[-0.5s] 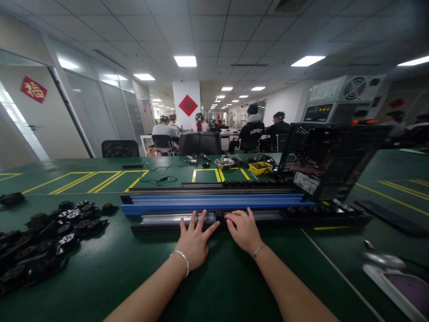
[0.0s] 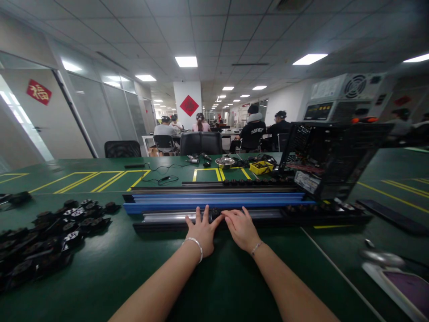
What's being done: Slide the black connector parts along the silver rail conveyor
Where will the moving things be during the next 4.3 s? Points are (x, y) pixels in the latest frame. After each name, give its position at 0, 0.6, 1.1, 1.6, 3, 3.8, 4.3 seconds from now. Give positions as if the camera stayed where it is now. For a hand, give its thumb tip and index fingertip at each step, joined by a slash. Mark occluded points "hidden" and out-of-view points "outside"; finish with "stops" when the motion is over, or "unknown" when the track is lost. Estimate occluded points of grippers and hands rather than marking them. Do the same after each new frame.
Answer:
black round connector part: (216, 214) (214, 214) (212, 214) (209, 213) (203, 213) (200, 212) hidden
left hand: (211, 243)/(220, 214) (213, 237)/(221, 214) (211, 232)/(219, 214) (209, 230)/(217, 214) (205, 232)/(210, 214) (201, 232)/(207, 215) unknown
right hand: (227, 217)/(220, 214) (227, 218)/(224, 210) (225, 223)/(224, 210) (224, 223)/(225, 209) (224, 223)/(227, 220) stops

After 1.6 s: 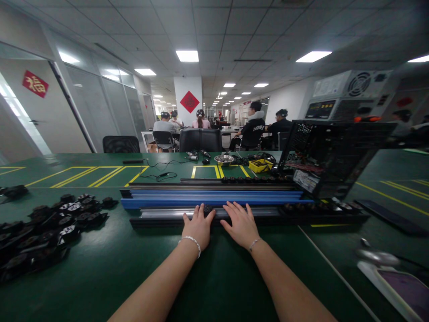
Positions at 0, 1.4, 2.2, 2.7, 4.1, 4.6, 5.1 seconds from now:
black round connector part: (207, 210) (201, 210) (198, 209) hidden (186, 208) (182, 209) (177, 208)
left hand: (206, 227)/(214, 211) (202, 228)/(208, 211) (198, 229)/(205, 211) unknown
right hand: (222, 220)/(223, 207) (222, 221)/(225, 217) stops

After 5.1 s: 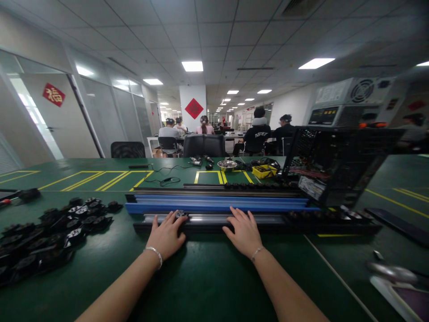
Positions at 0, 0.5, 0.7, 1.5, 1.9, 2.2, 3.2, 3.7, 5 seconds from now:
black round connector part: (180, 214) (174, 214) (172, 214) (165, 214) (162, 214) (159, 214) (148, 215) (146, 215) (135, 215)
left hand: (180, 233)/(186, 218) (176, 232)/(181, 218) (173, 231)/(178, 218) (165, 230)/(171, 218) (164, 230)/(169, 218) (161, 230)/(166, 218) (150, 229)/(155, 218) (148, 228)/(152, 218) (135, 228)/(139, 216)

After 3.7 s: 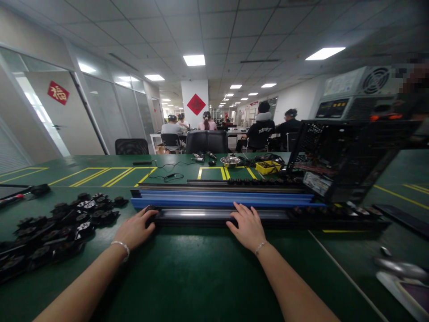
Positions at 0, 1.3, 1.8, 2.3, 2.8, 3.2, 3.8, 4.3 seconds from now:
black round connector part: (151, 209) (140, 210) hidden hidden hidden hidden hidden hidden
black round connector part: hidden hidden hidden hidden hidden (292, 210) (286, 210) (279, 210)
left hand: (153, 222)/(157, 212) (140, 222)/(144, 211) unknown

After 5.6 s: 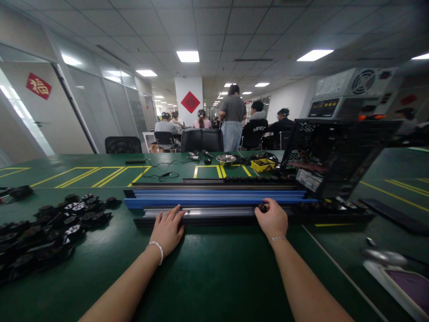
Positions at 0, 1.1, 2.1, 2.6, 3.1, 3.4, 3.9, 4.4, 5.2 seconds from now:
black round connector part: (263, 207) (256, 208) (252, 207) (250, 207) (248, 208) (246, 209) (244, 209) (239, 210) (235, 209)
right hand: (260, 208)/(264, 201) (252, 208)/(256, 202) (247, 209)/(251, 203) (246, 209)/(249, 203) (244, 209)/(247, 204) (248, 205)/(250, 204) (250, 204)/(250, 211) (247, 206)/(245, 211) (243, 208)/(240, 212)

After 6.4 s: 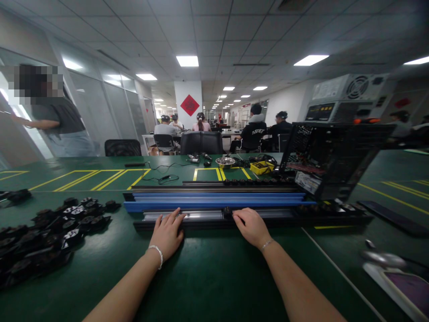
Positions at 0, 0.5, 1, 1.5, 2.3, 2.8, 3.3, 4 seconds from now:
black round connector part: (227, 213) (223, 213) (220, 213) (219, 213) (215, 213) (214, 213) (211, 213) (209, 213)
right hand: (236, 216)/(231, 217) (232, 219)/(228, 218) (229, 222)/(225, 218) (227, 223)/(223, 218) (225, 229)/(220, 218) (223, 232)/(218, 218) (221, 235)/(215, 218) (218, 235)/(212, 218)

